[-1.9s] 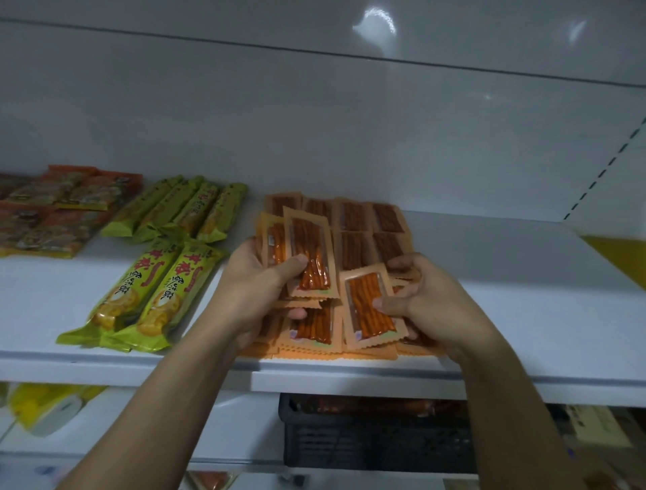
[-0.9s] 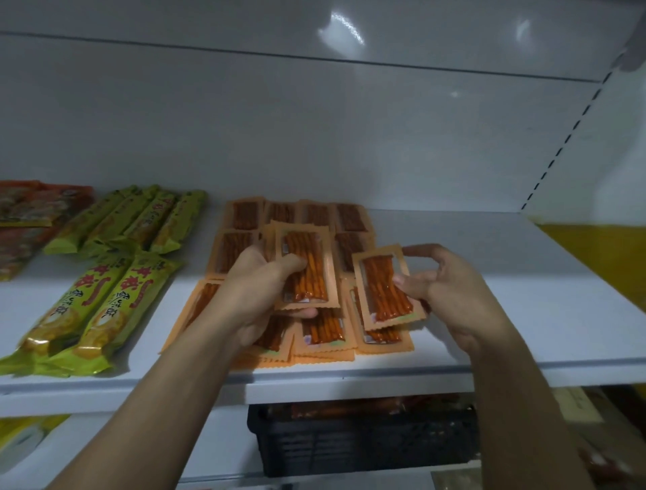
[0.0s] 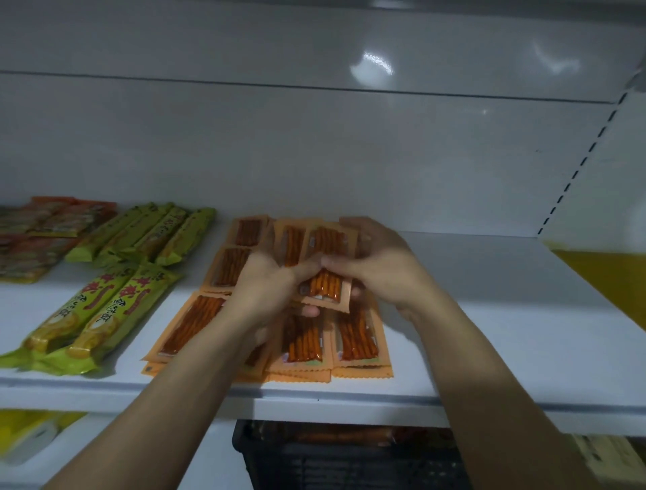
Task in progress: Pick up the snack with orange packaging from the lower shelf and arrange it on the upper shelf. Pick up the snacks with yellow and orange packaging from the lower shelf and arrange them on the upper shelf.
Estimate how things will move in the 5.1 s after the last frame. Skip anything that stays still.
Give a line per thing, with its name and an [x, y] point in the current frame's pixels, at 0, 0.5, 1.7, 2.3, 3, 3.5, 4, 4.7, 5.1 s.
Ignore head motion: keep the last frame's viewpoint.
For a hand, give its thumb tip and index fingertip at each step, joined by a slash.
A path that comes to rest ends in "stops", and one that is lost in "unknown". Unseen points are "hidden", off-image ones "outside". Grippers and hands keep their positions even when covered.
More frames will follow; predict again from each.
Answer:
orange spicy-strip packet: [328, 265] [355, 219] [346, 273] [346, 273] hidden hidden hidden hidden hidden
orange spicy-strip packet: [292, 245] [262, 226] [258, 214] [275, 259] [270, 263] hidden hidden hidden hidden
orange spicy-strip packet: hidden hidden [230, 192] [233, 262] [234, 267] hidden hidden hidden hidden
left hand: [323, 248]/[321, 243] [268, 222]/[273, 226] [247, 189]/[247, 206] [237, 246]/[221, 259] [244, 271]/[248, 250] [97, 257]/[78, 233] outside outside outside
right hand: [325, 252]/[336, 219] [359, 214]/[357, 203] [271, 204]/[272, 180] [282, 250]/[280, 235] [253, 268]/[258, 250] [120, 253]/[120, 193] outside outside outside

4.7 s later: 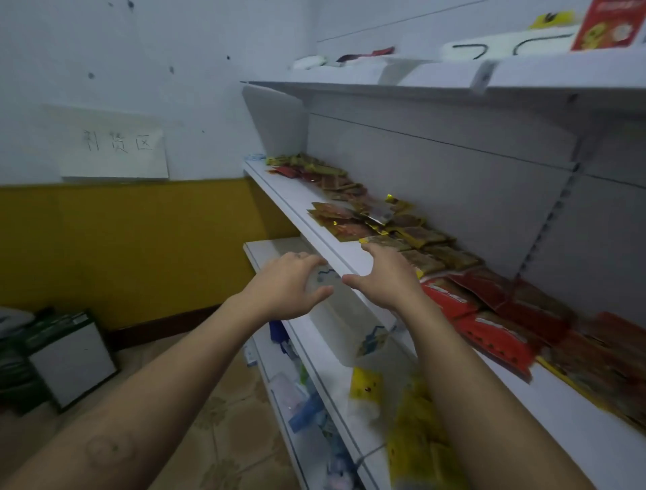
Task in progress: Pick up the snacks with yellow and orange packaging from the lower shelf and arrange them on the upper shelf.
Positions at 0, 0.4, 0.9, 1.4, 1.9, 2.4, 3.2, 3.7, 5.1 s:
gold-edged snack pouch: [381, 213] [381, 213] [378, 212] [386, 219] [392, 220] stops
left hand: [337, 283]/[330, 254] [326, 228]/[324, 213] [348, 205]/[348, 200] [356, 205]/[366, 203] [334, 208]/[350, 205] [329, 215]/[348, 211] [323, 220]/[343, 211] [317, 197]/[334, 191] [320, 178]/[339, 176]
right hand: [340, 272]/[363, 240] [333, 220]/[349, 214] [381, 207]/[396, 204] [377, 208]/[396, 196] [338, 215]/[349, 210] [333, 218]/[351, 212] [329, 225]/[352, 215] [323, 194]/[343, 189] [324, 185]/[328, 184]

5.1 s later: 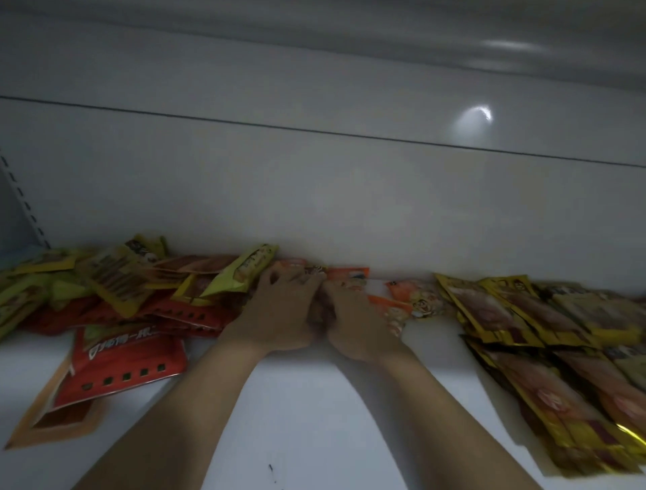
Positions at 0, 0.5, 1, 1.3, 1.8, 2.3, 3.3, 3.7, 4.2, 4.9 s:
small orange cartoon snack bag: [389, 315] [373, 322] [389, 332] [394, 340] [395, 348] [387, 342] [426, 348] [444, 351] stops
small orange cartoon snack bag: [348, 277] [353, 282] [354, 282] [363, 284] [375, 285] [369, 284] [374, 292] stops
small orange cartoon snack bag: [419, 297] [408, 294] [397, 292] [396, 289] [414, 288] [419, 295] stops
left hand: [327, 315]/[327, 272] [357, 308]/[350, 279] [383, 312]/[374, 280] [391, 313]/[379, 279] [389, 306]/[392, 290] [378, 303]/[389, 294] [373, 340]/[378, 315] [292, 343]/[293, 321] [283, 283]/[295, 262] [281, 268]/[288, 259]

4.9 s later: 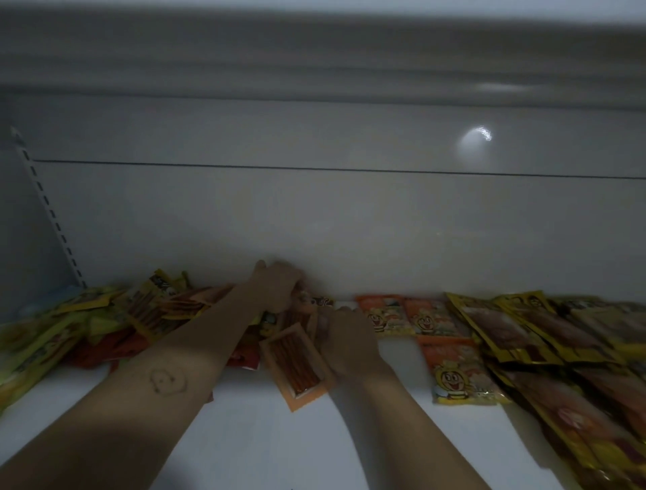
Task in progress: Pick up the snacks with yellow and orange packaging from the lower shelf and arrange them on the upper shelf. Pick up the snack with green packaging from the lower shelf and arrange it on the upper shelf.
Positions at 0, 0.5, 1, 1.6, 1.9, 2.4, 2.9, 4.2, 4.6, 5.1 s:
small orange cartoon snack bag: [459, 371] [459, 371] [456, 364] [452, 357] [449, 355] [455, 358] [453, 354] [460, 363] [460, 363] hidden
small orange cartoon snack bag: [302, 300] [326, 273] [396, 350] [407, 363] [406, 368] [405, 363] [398, 358] [407, 357] stops
long yellow-green snack bar: [35, 359] [35, 359] [35, 359] [35, 359] [35, 359] [35, 359] [35, 359] [35, 359] [35, 359] [51, 341]
left hand: [295, 296]/[301, 286] [335, 250]/[331, 244] [398, 359]/[402, 323] [411, 370]/[406, 328] [416, 379]/[410, 350] [426, 380]/[416, 339] [431, 382]/[423, 349] [297, 376]/[294, 340] [133, 358]/[133, 331] [42, 368]/[29, 339]
right hand: [317, 327]/[320, 327] [344, 274]/[359, 241] [401, 346]/[390, 334] [443, 402]/[434, 371] [442, 403]/[431, 373] [434, 394]/[434, 348] [428, 419]/[435, 369] [330, 357]/[326, 337] [191, 325]/[198, 292] [93, 343]/[102, 307]

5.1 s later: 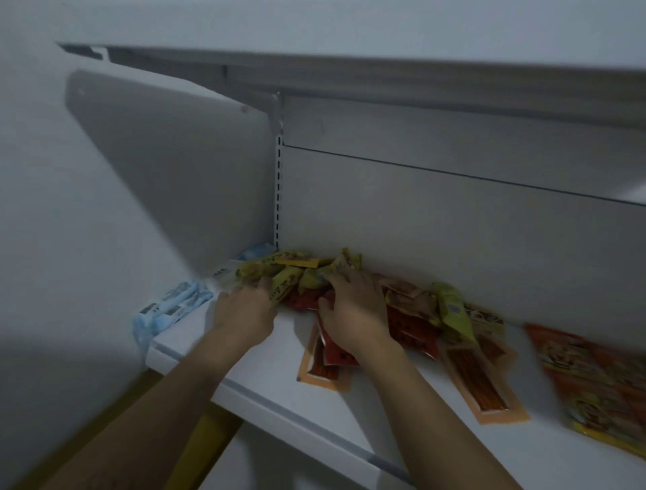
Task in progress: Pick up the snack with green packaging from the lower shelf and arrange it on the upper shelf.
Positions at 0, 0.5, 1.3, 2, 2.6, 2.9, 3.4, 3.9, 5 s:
long yellow-green snack bar: [281, 284] [230, 263] [260, 276] [269, 311] [265, 306] [269, 287] [299, 293] [311, 282] [355, 265]
long yellow-green snack bar: [315, 278] [313, 274] [310, 266] [304, 324] [296, 319] [312, 298] [334, 290] [339, 279] [381, 259]
long yellow-green snack bar: [257, 268] [257, 268] [257, 268] [257, 268] [257, 268] [257, 268] [257, 268] [257, 268] [252, 238]
left hand: [275, 301]/[267, 278] [220, 279]/[211, 266] [258, 286]/[255, 281] [270, 315]/[259, 321] [286, 317]/[284, 302] [291, 295]/[290, 288] [300, 302]/[312, 291] [317, 290]/[320, 281] [246, 252]/[242, 252]
right hand: [320, 294]/[325, 268] [272, 285]/[274, 272] [328, 259]/[324, 266] [315, 310]/[319, 311] [286, 328]/[292, 318] [303, 309]/[303, 294] [323, 301]/[327, 283] [311, 310]/[336, 272] [351, 283]/[381, 255]

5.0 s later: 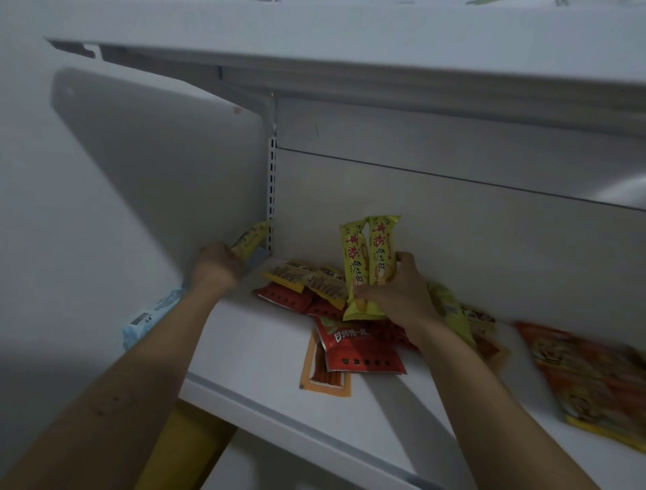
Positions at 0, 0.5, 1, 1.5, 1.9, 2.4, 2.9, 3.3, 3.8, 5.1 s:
long yellow-green snack bar: [356, 269] [435, 270] [518, 308] [508, 336] [506, 343] [513, 324] [537, 322] outside outside hidden
long yellow-green snack bar: [382, 263] [470, 266] [552, 305] [534, 331] [524, 333] [538, 323] [574, 325] outside outside hidden
long yellow-green snack bar: [247, 242] [389, 250] [458, 276] [480, 299] [485, 308] [505, 325] [520, 319] [630, 356] outside hidden
long yellow-green snack bar: [451, 312] [451, 312] [451, 312] [458, 336] [463, 355] [495, 365] [515, 365] outside outside hidden
left hand: [242, 256]/[237, 257] [372, 274]/[372, 250] [462, 300]/[444, 297] [491, 318]/[443, 304] [504, 346]/[448, 315] [527, 345]/[500, 326] [542, 353]/[534, 333] outside outside unknown
right hand: [353, 287]/[382, 258] [435, 291]/[465, 263] [520, 327]/[545, 308] [503, 351]/[524, 330] [506, 352]/[526, 332] [512, 343]/[531, 328] [525, 356]/[548, 330] outside outside unknown

